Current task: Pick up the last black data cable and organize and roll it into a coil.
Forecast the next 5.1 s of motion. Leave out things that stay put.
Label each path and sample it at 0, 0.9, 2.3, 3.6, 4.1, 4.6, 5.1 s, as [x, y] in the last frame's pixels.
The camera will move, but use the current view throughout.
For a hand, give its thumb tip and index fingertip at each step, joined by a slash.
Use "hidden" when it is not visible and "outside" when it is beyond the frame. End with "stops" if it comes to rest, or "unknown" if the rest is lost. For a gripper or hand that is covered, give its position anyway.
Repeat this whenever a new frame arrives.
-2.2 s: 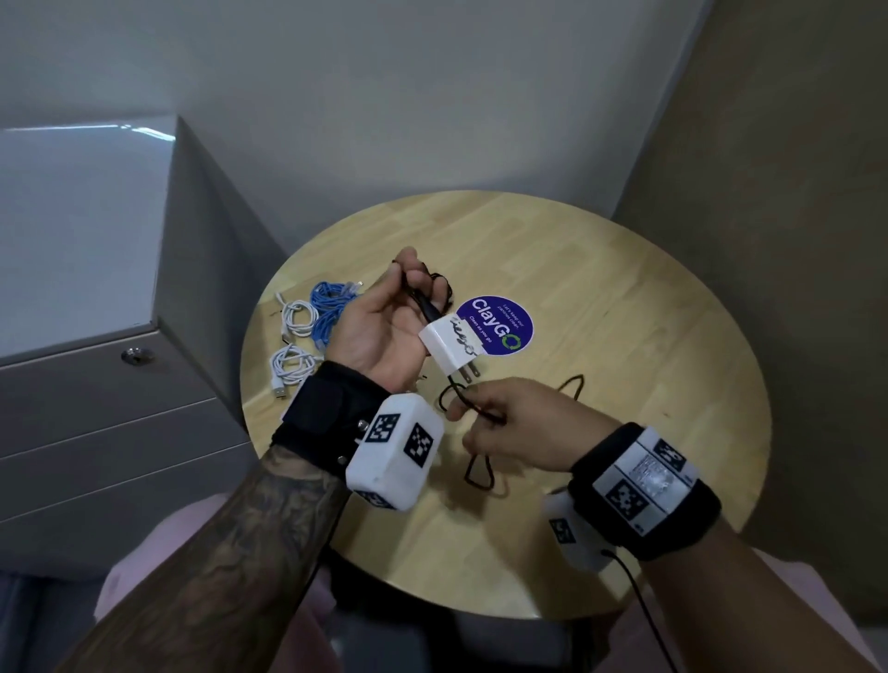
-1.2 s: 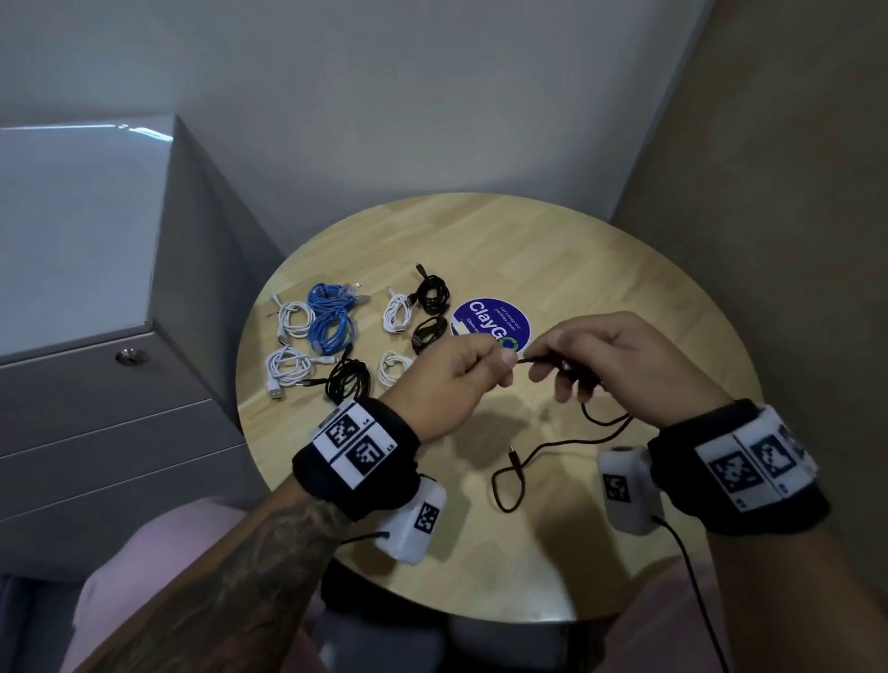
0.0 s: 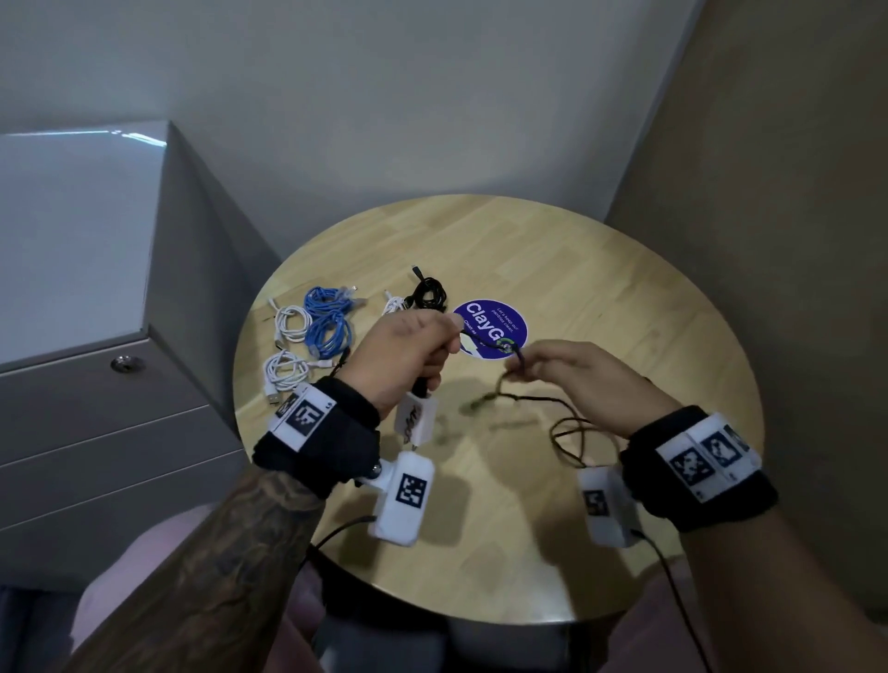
black data cable with white charger plug: [493, 343] [514, 363] [539, 354] [430, 329] [393, 308] [499, 359] [413, 319]
left hand: [458, 318]/[449, 352] [496, 374]/[488, 406] [530, 367]/[519, 399] [396, 268]/[393, 307] [343, 264]/[354, 253] [497, 343]/[506, 379] [372, 277]/[381, 283]
right hand: [532, 370]/[511, 375] [598, 281]/[604, 314] [563, 298]/[593, 346] [560, 315]/[542, 355] [495, 433]/[503, 449] [565, 289]/[556, 310] [540, 346]/[549, 368]

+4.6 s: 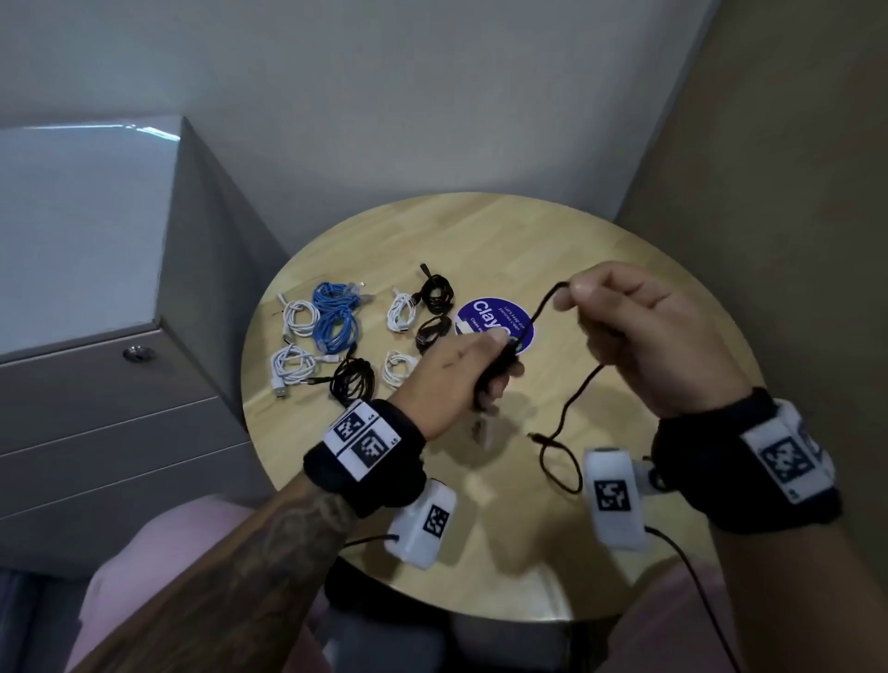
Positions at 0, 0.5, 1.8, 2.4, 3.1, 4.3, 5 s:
black data cable with white charger plug: [506, 355] [420, 315] [394, 318] [485, 358] [467, 342] [464, 366] [454, 354]
left hand: [504, 340]/[513, 376] [381, 272]/[390, 277] [372, 275]/[387, 272] [488, 302]/[467, 357] [450, 276]/[454, 325] [465, 312]/[467, 355] [441, 303]/[439, 331]
right hand: [574, 286]/[565, 307] [547, 344]/[555, 367] [461, 396]/[480, 417] [534, 316]/[521, 324] [476, 354]/[489, 377] [475, 360]/[490, 380] [539, 348]/[526, 348]

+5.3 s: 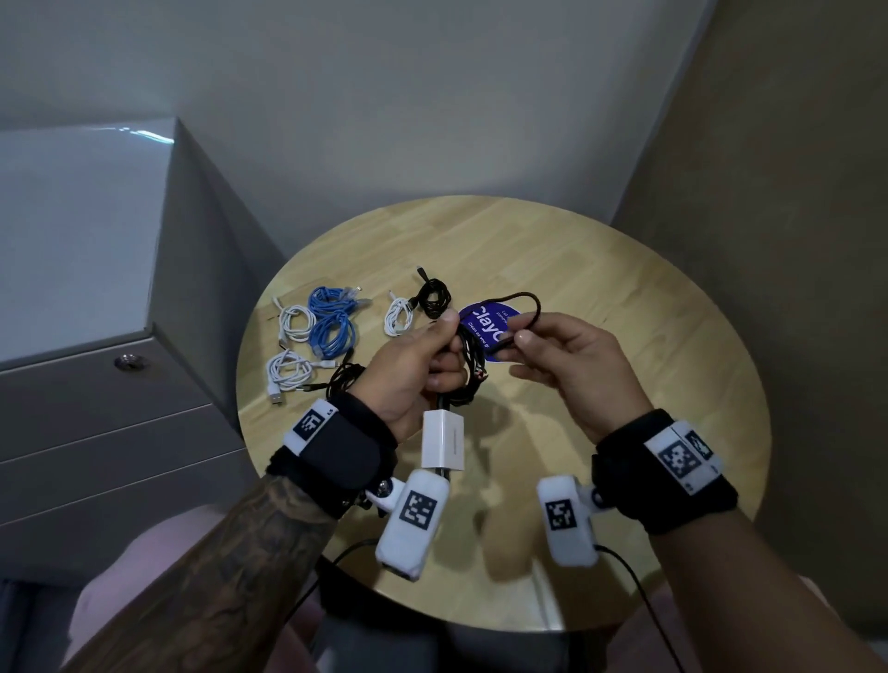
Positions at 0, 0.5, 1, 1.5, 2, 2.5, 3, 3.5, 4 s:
black data cable with white charger plug: [470, 368] [481, 373] [470, 382] [493, 385] [493, 377] [504, 411] [468, 362] [474, 372] [481, 358]
left hand: [450, 310]/[452, 345] [460, 317]/[464, 352] [463, 319]/[477, 344] [482, 331]/[482, 342] [487, 339]/[490, 344] [510, 385]/[511, 379] [457, 326]/[458, 339] [468, 335]/[478, 338] [472, 332]/[489, 332]
right hand: [520, 339]/[512, 327] [500, 351]/[488, 345] [470, 341]/[503, 296] [496, 319]/[502, 320] [511, 315]/[519, 335] [595, 278]/[573, 306] [530, 348]/[516, 339] [481, 351]/[493, 302] [460, 365]/[471, 323]

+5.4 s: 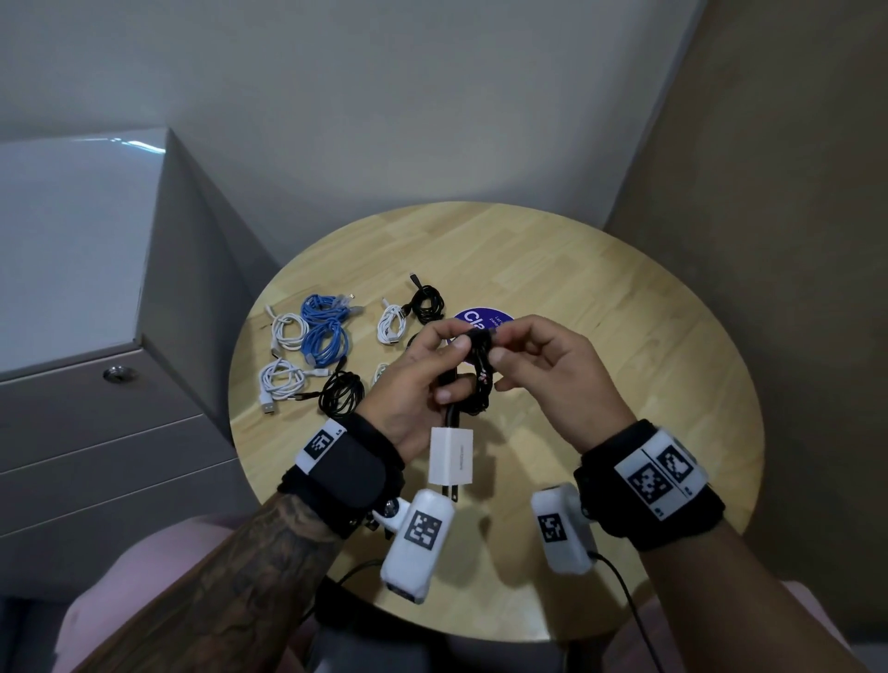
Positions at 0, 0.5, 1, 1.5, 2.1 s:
left hand: [470, 345]/[471, 332] [480, 364]/[487, 353] [498, 383]/[504, 363] [491, 383]/[493, 362] [474, 340]/[471, 349]
right hand: [495, 355]/[493, 345] [497, 340]/[496, 342] [508, 366]/[491, 355] [505, 377]/[496, 367] [496, 340]/[500, 323]

